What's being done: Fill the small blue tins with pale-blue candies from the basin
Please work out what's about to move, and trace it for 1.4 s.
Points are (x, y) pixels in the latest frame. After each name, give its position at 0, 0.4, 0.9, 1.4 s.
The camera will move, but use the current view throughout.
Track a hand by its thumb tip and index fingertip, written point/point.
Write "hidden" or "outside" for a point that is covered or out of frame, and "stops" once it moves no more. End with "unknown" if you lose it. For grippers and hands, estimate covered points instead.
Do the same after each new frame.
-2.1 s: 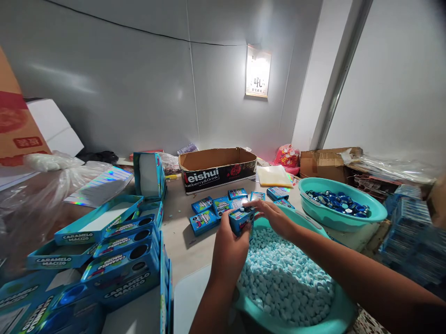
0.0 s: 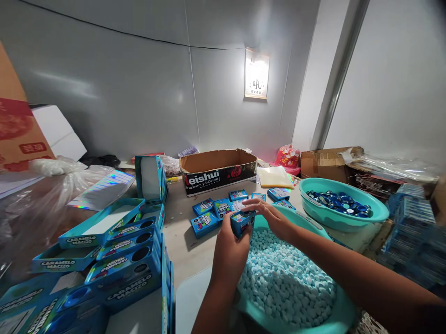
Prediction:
small blue candy tin: (242, 223) (236, 217) (200, 302) (204, 292)
left hand: (250, 223)/(239, 212) (245, 218)/(228, 204) (211, 304)/(194, 259) (198, 296)/(210, 260)
right hand: (259, 203)/(243, 212) (250, 221)/(241, 200) (255, 267)/(242, 244) (262, 272)/(248, 254)

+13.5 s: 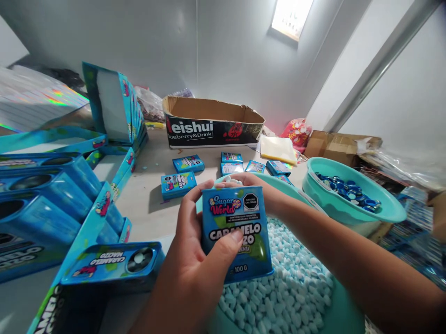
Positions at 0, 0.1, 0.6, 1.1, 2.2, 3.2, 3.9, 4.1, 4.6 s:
handful of pale-blue candies: (229, 183) (229, 183) (230, 177) (239, 179) stops
right hand: (213, 185)/(224, 196) (214, 184)/(224, 196) (218, 175)/(227, 190) (229, 159)/(229, 175) (227, 161)/(229, 178) (231, 157)/(230, 176) (229, 159)/(229, 177) stops

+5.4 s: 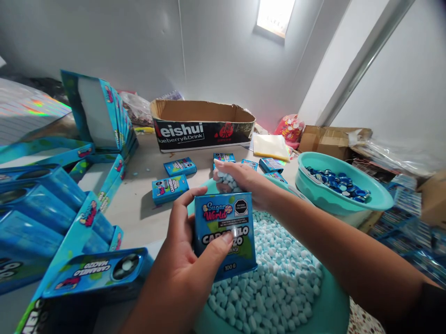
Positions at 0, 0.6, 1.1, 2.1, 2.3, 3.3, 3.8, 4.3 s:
small blue candy tin: (225, 236) (227, 235) (234, 225) (228, 221) stops
handful of pale-blue candies: (226, 180) (228, 181) (229, 182) (237, 174) (237, 172) (239, 176) stops
left hand: (231, 220)/(207, 189) (233, 223)/(208, 190) (237, 234)/(219, 193) (227, 227)/(218, 207) (228, 229)/(219, 209) (231, 230)/(218, 214) stops
right hand: (211, 162)/(217, 180) (213, 160)/(219, 179) (213, 158)/(219, 177) (226, 143)/(228, 164) (226, 145)/(228, 165) (229, 142)/(231, 164) stops

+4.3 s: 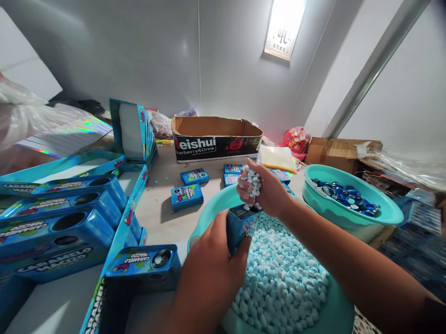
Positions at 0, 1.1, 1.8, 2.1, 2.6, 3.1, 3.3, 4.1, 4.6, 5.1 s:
small blue candy tin: (242, 227) (240, 225) (240, 225) (240, 226) (238, 229) (237, 226) (237, 226) (235, 222) (232, 219) (230, 218)
handful of pale-blue candies: (252, 186) (250, 194) (249, 196) (250, 199) (253, 191) (253, 182) hidden hidden hidden hidden
left hand: (242, 233)/(233, 219) (240, 229)/(231, 213) (239, 230)/(230, 214) (244, 231)/(237, 208) (245, 225)/(233, 206) (247, 223)/(234, 207) (246, 224)/(235, 209) (240, 222)/(228, 202) (237, 219)/(224, 204) (236, 218)/(222, 202)
right hand: (247, 159)/(246, 177) (253, 167)/(254, 182) (254, 170)/(257, 186) (256, 169)/(258, 185) (260, 168)/(262, 185) (263, 168)/(266, 187) (262, 171)/(263, 186) (259, 179)/(258, 184) (256, 180)/(253, 188) (255, 182)/(246, 190)

